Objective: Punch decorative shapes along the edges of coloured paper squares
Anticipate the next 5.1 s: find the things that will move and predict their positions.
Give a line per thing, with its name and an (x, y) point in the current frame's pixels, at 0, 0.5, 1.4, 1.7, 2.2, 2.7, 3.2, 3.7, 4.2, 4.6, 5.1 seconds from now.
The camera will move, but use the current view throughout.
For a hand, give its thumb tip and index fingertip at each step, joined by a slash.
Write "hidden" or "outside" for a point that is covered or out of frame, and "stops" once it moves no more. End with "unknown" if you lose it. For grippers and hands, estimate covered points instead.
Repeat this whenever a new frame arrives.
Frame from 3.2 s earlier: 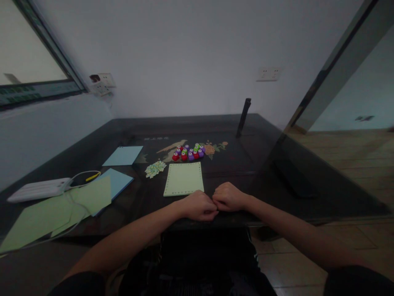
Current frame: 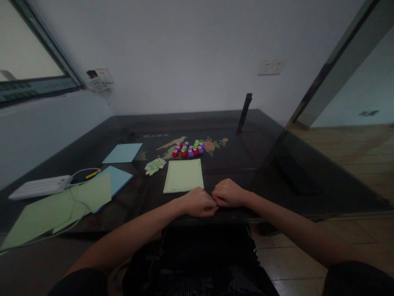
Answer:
left hand: (214, 209)/(207, 211) (214, 209)/(207, 211) (214, 208)/(207, 211) (214, 208)/(207, 211) (214, 209)/(208, 211) (214, 209)/(208, 211) (215, 209)/(208, 211) (212, 199)/(204, 203) (173, 164)/(175, 159) (176, 172)/(176, 160) (176, 172)/(175, 161)
right hand: (214, 198)/(219, 200) (214, 199)/(219, 201) (214, 199)/(219, 201) (214, 199)/(219, 201) (214, 199)/(219, 201) (214, 199)/(219, 201) (213, 199)/(219, 201) (214, 191)/(219, 195) (198, 160)/(199, 157) (194, 170)/(194, 159) (194, 171)/(194, 159)

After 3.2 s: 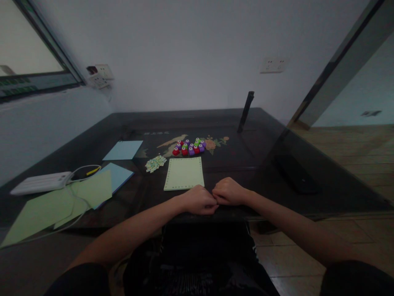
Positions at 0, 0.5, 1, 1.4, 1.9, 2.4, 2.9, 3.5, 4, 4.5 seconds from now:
light green paper square with punched border: (185, 173) (185, 173) (185, 173) (184, 173) (184, 173) (185, 164) (188, 149) stops
left hand: (215, 207)/(208, 209) (212, 197)/(205, 201) (174, 162)/(176, 157) (177, 170)/(176, 158) (176, 170)/(175, 159) (175, 158)/(172, 154) (177, 157)/(176, 164) (177, 157)/(176, 164) (181, 165)/(174, 174) (183, 167)/(176, 177)
right hand: (214, 197)/(219, 199) (215, 190)/(219, 194) (199, 158)/(199, 155) (195, 169)/(195, 157) (195, 169)/(195, 157) (195, 162)/(199, 153) (202, 152)/(201, 150) (203, 150)/(202, 148) stops

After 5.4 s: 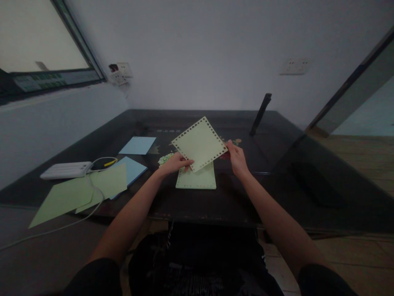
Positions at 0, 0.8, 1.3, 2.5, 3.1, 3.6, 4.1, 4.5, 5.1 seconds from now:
light green paper square with punched border: (199, 145) (176, 130) (183, 134) (213, 136) (208, 141) (207, 144) (211, 145) (213, 147) (212, 149)
small red craft punch: (210, 149) (210, 149) (213, 149) (231, 156) (230, 157) (228, 158) (227, 160) stops
left hand: (193, 162)/(188, 169) (181, 147)/(181, 156) (187, 151)/(187, 159) (218, 155)/(218, 164) (215, 158)/(215, 169) (215, 160)/(216, 170) (217, 162)/(218, 170) (218, 165)/(218, 174) (217, 166)/(217, 177)
right hand: (229, 141)/(221, 149) (227, 144)/(223, 152) (210, 152)/(210, 146) (230, 160)/(231, 154) (231, 160)/(228, 157) (229, 161)/(226, 159) (226, 165)/(225, 162) (225, 167)/(224, 164) (225, 166)/(224, 165)

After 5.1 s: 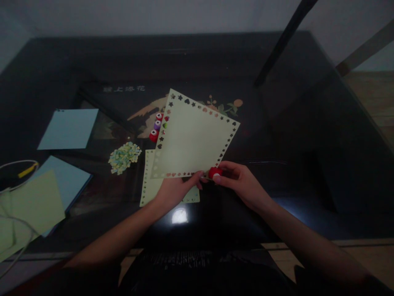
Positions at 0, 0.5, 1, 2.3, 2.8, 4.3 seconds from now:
left hand: (201, 172)/(200, 189) (201, 172)/(201, 190) (202, 172)/(201, 190) (203, 172)/(203, 190) (202, 173)/(202, 190) (204, 174)/(206, 174)

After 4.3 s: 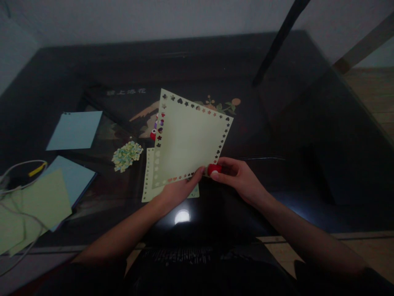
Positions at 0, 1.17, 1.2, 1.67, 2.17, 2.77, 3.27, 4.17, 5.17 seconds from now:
left hand: (203, 170)/(205, 170) (203, 171)/(206, 169) (203, 171)/(207, 169) (202, 172)/(206, 168) (212, 178)/(212, 172) (213, 175)/(213, 170) (213, 173)/(213, 169) (201, 172)/(204, 171) (206, 174)/(207, 166)

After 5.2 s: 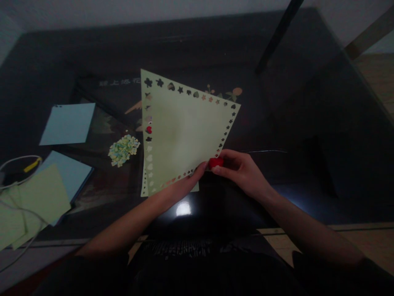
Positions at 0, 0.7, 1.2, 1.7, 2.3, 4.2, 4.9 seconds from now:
light green paper square with punched border: (185, 131) (190, 122) (184, 127) (183, 127) (182, 126) (189, 127) (183, 122)
left hand: (206, 168)/(206, 159) (202, 161)/(205, 165) (202, 163)/(204, 161) (201, 164)/(203, 158) (200, 161)/(197, 176) (201, 166)/(201, 161) (198, 164)/(201, 165)
right hand: (211, 171)/(210, 161) (211, 172)/(210, 161) (211, 171)/(210, 158) (212, 169)/(211, 155) (213, 170)/(212, 155) (214, 178)/(212, 160) (214, 178)/(213, 160)

